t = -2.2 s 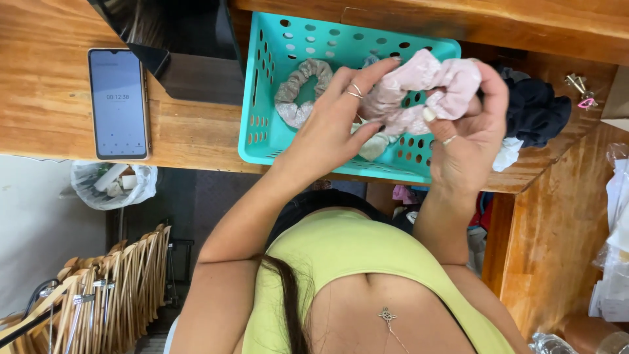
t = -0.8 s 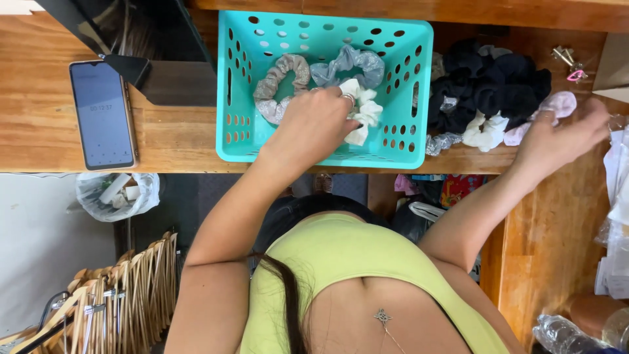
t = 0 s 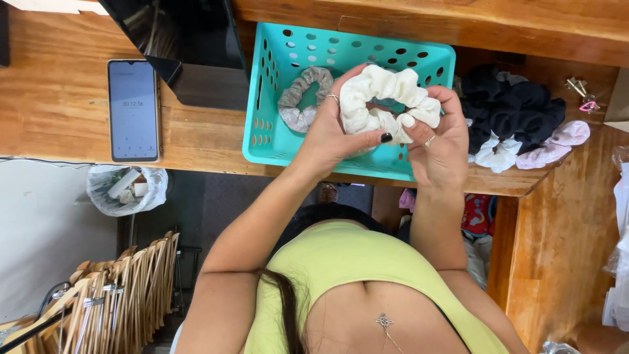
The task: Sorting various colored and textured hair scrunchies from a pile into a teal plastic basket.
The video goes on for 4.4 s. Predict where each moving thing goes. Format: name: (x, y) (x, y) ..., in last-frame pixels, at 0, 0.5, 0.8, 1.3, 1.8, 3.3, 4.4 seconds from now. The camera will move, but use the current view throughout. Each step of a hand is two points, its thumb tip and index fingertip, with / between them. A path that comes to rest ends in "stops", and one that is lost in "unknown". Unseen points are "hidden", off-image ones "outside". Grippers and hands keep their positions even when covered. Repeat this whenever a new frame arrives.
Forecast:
large white scrunchie: (388, 104) (399, 123) (412, 124) (530, 97) (543, 94) stops
cream patterned scrunchie: hidden (401, 145) (401, 145) (401, 145) (344, 128) (380, 108) (391, 116)
left hand: (392, 133)/(365, 64) (383, 139)/(393, 99) (368, 140)/(377, 95) (299, 107)/(305, 113) (312, 127)/(322, 134) (368, 108)/(352, 58) (379, 127)/(372, 48)
right hand: (405, 117)/(427, 93) (431, 122)/(426, 94) (448, 118)/(466, 114) (526, 109)/(534, 98) (517, 108)/(521, 100) (392, 131)/(402, 95) (410, 141)/(434, 67)

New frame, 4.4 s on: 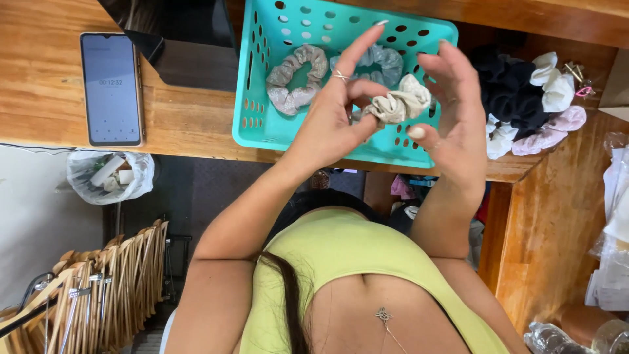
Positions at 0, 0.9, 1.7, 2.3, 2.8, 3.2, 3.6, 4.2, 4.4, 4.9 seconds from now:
cream patterned scrunchie: (398, 101) (405, 105) (506, 75) (519, 71) stops
light blue scrunchie: (376, 67) (376, 67) (366, 66) (381, 114) (387, 101) (380, 105) (379, 105) (417, 97) (527, 98) (484, 79)
dusty pink patterned scrunchie: (296, 80) (296, 80) (296, 80) (296, 80) (296, 80) (296, 80) (296, 80) (296, 80) (313, 59) (302, 68)
left hand: (382, 114)/(377, 27) (373, 87)/(370, 87) (305, 83)/(314, 90) (381, 113)/(379, 113) (373, 118)/(372, 93) (378, 94)/(380, 81) (367, 106)/(367, 76) (357, 97)/(368, 66) (319, 117)/(325, 77) (312, 129)/(309, 117)
right hand: (416, 129)/(443, 50) (438, 109)/(455, 98) (512, 96)/(513, 72) (406, 115)/(427, 66) (393, 105)/(409, 88) (392, 112)/(433, 52) (398, 98)/(413, 87) (458, 91)/(473, 87) (581, 102)/(584, 108) (519, 76)/(548, 66)

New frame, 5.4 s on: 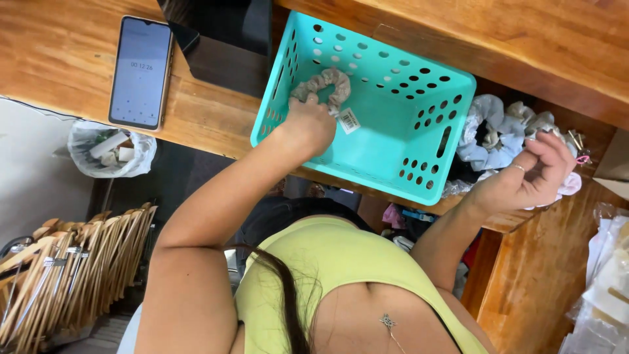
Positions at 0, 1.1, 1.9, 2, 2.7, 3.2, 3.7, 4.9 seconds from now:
light blue scrunchie: (488, 133) (488, 133) (488, 133) (488, 133) (488, 133) (488, 133) (488, 133) (370, 127)
dusty pink patterned scrunchie: (322, 92) (405, 161) (393, 177) (387, 178) (627, 192) (563, 199) (551, 209) (551, 209)
left hand: (318, 133)/(324, 123) (407, 162)/(409, 102) (398, 157)/(401, 144) (389, 144)/(393, 137) (368, 151)/(374, 146) (360, 147)/(377, 130) (380, 158)/(377, 112) (339, 116)/(359, 129)
right hand: (533, 150)/(528, 143) (421, 148)/(429, 125) (420, 155)/(427, 144) (412, 166)/(432, 135) outside (552, 224)/(586, 220) (486, 169)/(477, 154) (506, 154)/(515, 143)

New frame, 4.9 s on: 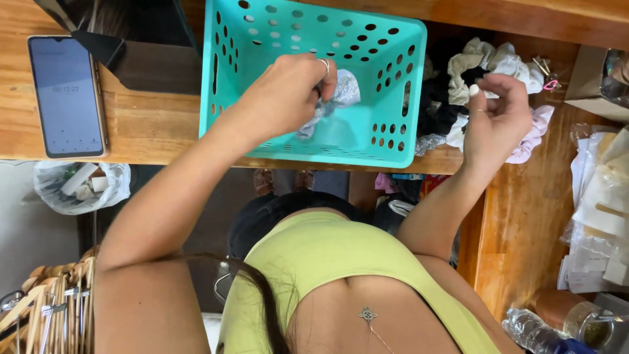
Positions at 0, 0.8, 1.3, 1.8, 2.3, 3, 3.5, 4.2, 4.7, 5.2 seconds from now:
cream patterned scrunchie: (474, 71) (473, 78) (397, 113) (364, 96) (344, 67) (334, 69) (327, 71) stops
light blue scrunchie: (331, 98) (272, 57) stops
black scrunchie: hidden hidden hidden hidden (464, 99) (381, 119) (284, 99) (263, 102) stops
shiny silver scrunchie: (429, 144) (429, 144) (429, 144) (429, 144) (429, 144) (429, 144) (422, 146) (368, 135) (329, 124) (316, 125)
champagne satin scrunchie: hidden hidden hidden hidden hidden (437, 91) (437, 91) (437, 91) (437, 91) (466, 91)
left hand: (297, 94)/(321, 103) (339, 106)/(340, 23) (357, 96)/(355, 80) (335, 89)/(372, 107) (315, 79)/(351, 45) (347, 103)/(357, 75) (263, 93)/(267, 56) (343, 127)/(360, 75) (330, 126)/(333, 90) (347, 118)/(333, 64)
right hand: (480, 94)/(487, 79) (468, 111)/(490, 105) (440, 118)/(446, 107) (453, 103)/(456, 102) (453, 103)/(456, 100) (454, 126)/(463, 107) (407, 146)/(416, 132) (406, 139)/(405, 122) (457, 103)/(459, 93) (464, 99)/(479, 96)

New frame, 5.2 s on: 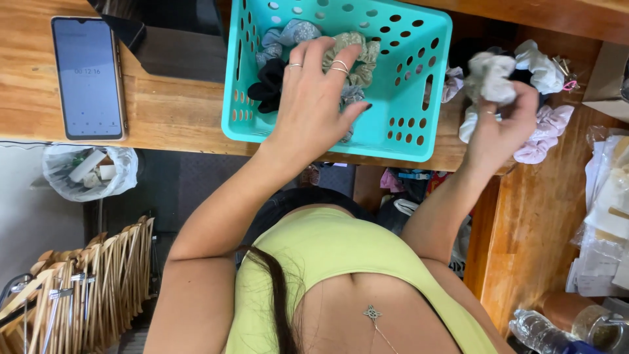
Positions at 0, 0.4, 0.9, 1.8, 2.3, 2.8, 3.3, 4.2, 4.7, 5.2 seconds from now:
large white scrunchie: (541, 67) (541, 67) (541, 67) (541, 67) (533, 68) (526, 68) (518, 69) (411, 100) (345, 76) (282, 72)
champagne satin scrunchie: (489, 81) (419, 116) (406, 122) hidden hidden hidden (390, 98) stops
black scrunchie: hidden hidden (490, 88) (475, 92) (384, 112) (385, 55) (390, 56) stops
large black scrunchie: hidden hidden hidden hidden hidden hidden (483, 90) (483, 90) (475, 101) (517, 98)
left hand: (365, 106)/(356, 49) (391, 115)/(401, 51) (392, 119)/(400, 104) (411, 126)/(412, 52) (350, 83)/(357, 75) (378, 103)/(394, 95) (371, 121)/(374, 115) (363, 112)/(362, 58) (320, 78)/(333, 47) (367, 106)/(361, 51)
right hand: (484, 91)/(500, 88) (441, 130)/(448, 105) (494, 91)/(500, 89) (502, 100)/(523, 94) (436, 102)/(455, 97) (437, 56)/(451, 39) (510, 100)/(532, 73) (467, 112)/(471, 110) (466, 117)/(478, 93) (521, 115)/(532, 104)

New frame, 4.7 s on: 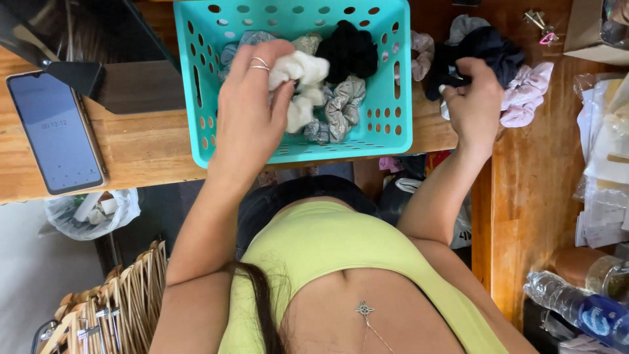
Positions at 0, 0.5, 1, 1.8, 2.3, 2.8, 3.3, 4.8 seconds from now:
large white scrunchie: (297, 87) (225, 97) stops
large black scrunchie: (455, 71) (494, 65) (386, 121) (355, 103) stops
pink embroidered scrunchie: (422, 55) (422, 55) (422, 55) (423, 47) (380, 96) (321, 66) (319, 56) (319, 56)
black satin scrunchie: (494, 53) (494, 53) (494, 53) (494, 53) (494, 53) (494, 53) (483, 57) (333, 104)
small white scrunchie: (446, 109) (446, 109) (446, 109) (446, 109) (446, 109) (446, 109) (446, 109) (453, 78)
left hand: (284, 83)/(290, 49) (339, 102)/(319, 49) (346, 106)/(340, 61) (328, 88)/(319, 46) (351, 115)/(340, 50) (316, 79)/(283, 14) (326, 108)/(318, 57) (333, 107)/(320, 53)
right hand: (449, 89)/(457, 62) (503, 80)/(512, 68) (447, 108)/(449, 94) (429, 64)/(431, 59) (426, 99)/(421, 69) (433, 61)/(452, 30) (467, 76)/(472, 55) (451, 88)/(464, 74)

